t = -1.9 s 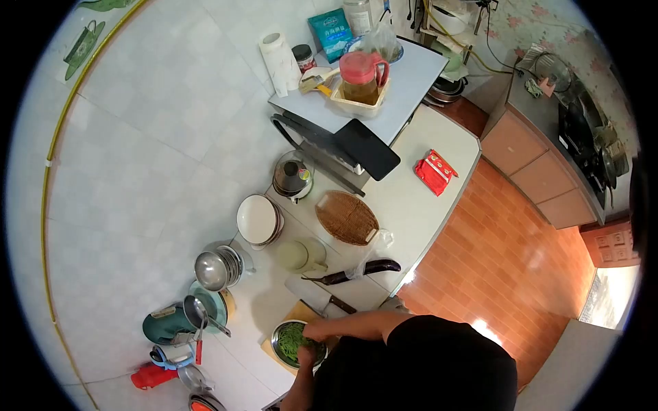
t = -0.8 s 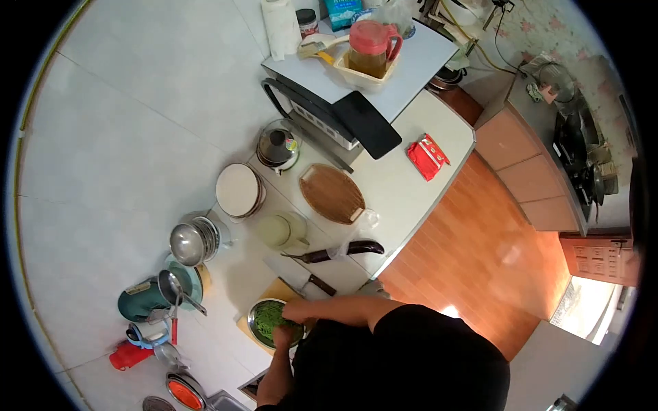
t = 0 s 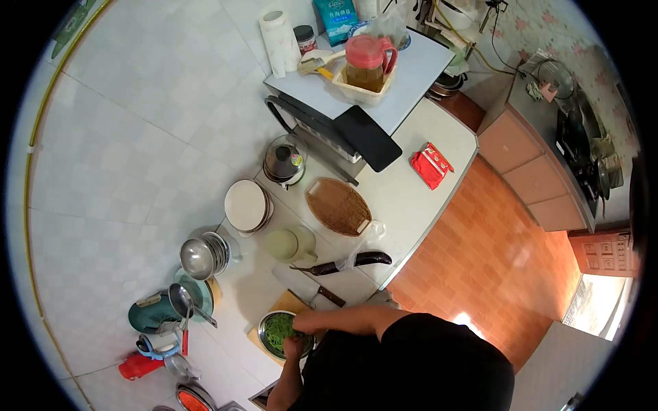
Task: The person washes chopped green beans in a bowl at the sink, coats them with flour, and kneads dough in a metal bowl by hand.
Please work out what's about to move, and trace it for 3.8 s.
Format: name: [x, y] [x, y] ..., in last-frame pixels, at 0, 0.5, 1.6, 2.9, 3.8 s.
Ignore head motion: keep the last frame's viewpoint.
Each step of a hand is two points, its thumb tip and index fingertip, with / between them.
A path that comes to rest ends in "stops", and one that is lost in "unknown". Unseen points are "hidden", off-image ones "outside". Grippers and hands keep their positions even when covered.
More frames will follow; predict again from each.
left hand: [303, 340]/[300, 344] [300, 341]/[301, 346] [296, 339]/[296, 342] [298, 338]/[297, 342] [295, 345]/[276, 337]

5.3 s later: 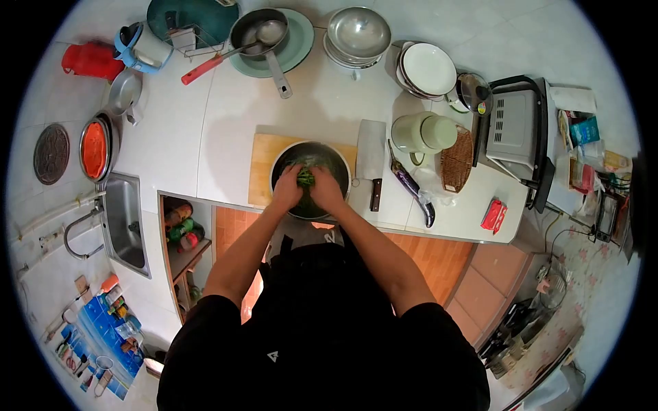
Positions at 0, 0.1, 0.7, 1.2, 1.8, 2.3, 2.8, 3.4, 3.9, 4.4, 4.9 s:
left hand: [297, 186]/[301, 166] [297, 186]/[300, 165] [297, 201]/[305, 163] [297, 194]/[302, 171] [298, 188]/[298, 169] [303, 189]/[300, 156] [297, 192]/[302, 171] [297, 189]/[300, 174] [302, 192]/[302, 157] [303, 199]/[305, 171] [301, 185]/[302, 174]
right hand: [314, 186]/[311, 168] [315, 188]/[310, 170] [317, 207]/[314, 166] [317, 193]/[318, 176] [319, 185]/[311, 170] [314, 185]/[302, 152] [315, 192]/[313, 169] [322, 188]/[314, 176] [318, 187]/[310, 159] [313, 198]/[314, 172] [312, 186]/[317, 175]

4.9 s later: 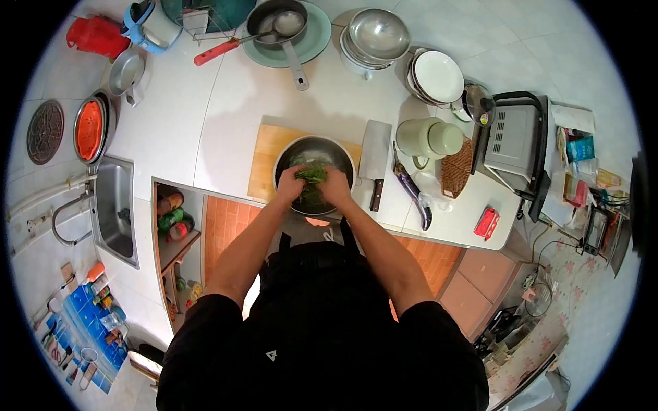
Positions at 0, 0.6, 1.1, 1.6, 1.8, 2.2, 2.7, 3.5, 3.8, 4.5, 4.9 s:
left hand: [304, 181]/[306, 169] [306, 179]/[306, 163] [302, 194]/[312, 165] [307, 188]/[310, 171] [306, 183]/[302, 174] [305, 179]/[303, 162] [305, 192]/[311, 159] [304, 188]/[303, 174] [304, 180]/[298, 168] [301, 201]/[312, 163] [302, 191]/[308, 170]
right hand: [317, 183]/[322, 171] [321, 182]/[317, 160] [320, 199]/[318, 161] [318, 187]/[320, 174] [321, 179]/[323, 169] [321, 180]/[317, 162] [318, 198]/[319, 158] [322, 186]/[325, 176] [321, 182]/[321, 164] [319, 202]/[319, 163] [315, 191]/[317, 174]

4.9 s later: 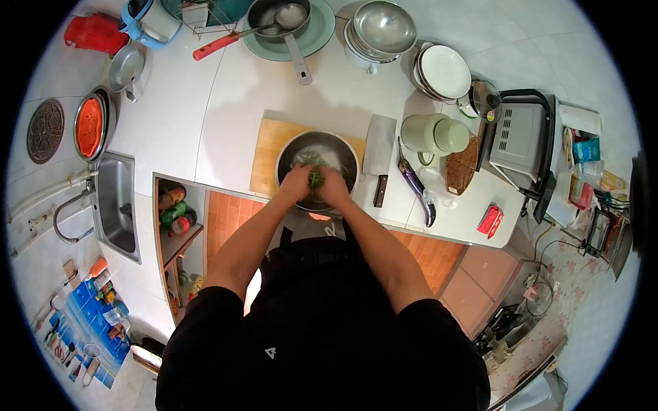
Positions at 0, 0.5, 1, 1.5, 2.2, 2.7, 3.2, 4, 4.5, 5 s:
chopped green beans: [316, 178] [314, 175] [316, 172] [316, 181] [317, 176] [316, 166] [317, 163] [315, 169] [310, 167] [321, 167]
left hand: [305, 186]/[311, 165] [306, 176]/[304, 162] [310, 183]/[309, 156] [306, 198]/[314, 161] [316, 186]/[313, 164] [312, 160]/[312, 160] [309, 163]/[313, 167] [313, 179]/[309, 165] [317, 193]/[322, 171] [317, 191]/[321, 171]
right hand: [317, 187]/[320, 170] [327, 179]/[324, 163] [326, 174]/[322, 149] [321, 197]/[321, 160] [314, 179]/[319, 171] [319, 163]/[320, 170] [322, 165]/[321, 169] [312, 171]/[320, 169] [326, 172]/[329, 169] [395, 57]/[392, 69]

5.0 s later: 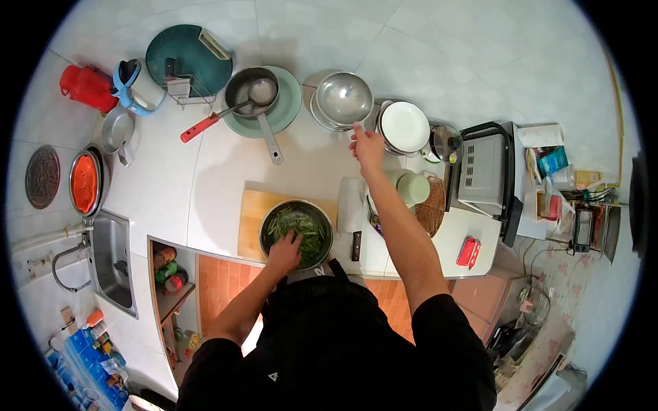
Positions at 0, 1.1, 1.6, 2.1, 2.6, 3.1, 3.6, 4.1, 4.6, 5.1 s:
chopped green beans: [299, 232] [298, 234] [297, 237] [288, 244] [298, 247] [307, 234] [308, 232] [295, 251] stops
small steel bowl: [343, 98] [347, 126] [226, 210] [115, 235] [314, 211] [325, 166] [319, 160] stops
left hand: [298, 253]/[299, 235] [295, 258]/[297, 242] [293, 266]/[295, 250] [283, 263]/[285, 249] [288, 257]/[290, 236] [298, 242]/[296, 218] [298, 232]/[301, 208] [295, 235]/[298, 212] [289, 252]/[290, 231] [283, 259]/[293, 234]
right hand: [353, 128]/[352, 140] [361, 149]/[368, 142] [236, 212]/[234, 194] [113, 228]/[113, 217] [333, 226]/[332, 218] [335, 182]/[336, 179] [334, 177]/[337, 176] [301, 229]/[304, 209] [302, 260]/[300, 231] [297, 262]/[301, 234]

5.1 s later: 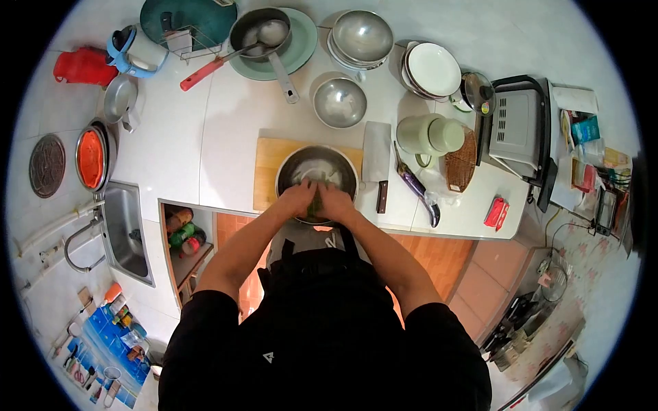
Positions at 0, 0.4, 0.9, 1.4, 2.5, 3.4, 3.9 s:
chopped green beans: [316, 198] [316, 189] [315, 187] [314, 182] stops
left hand: [302, 212]/[313, 184] [311, 204]/[309, 178] [312, 176]/[314, 178] [309, 179]/[312, 184] stops
right hand: [318, 215]/[321, 183] [313, 197]/[323, 183] [317, 179]/[320, 183] stops

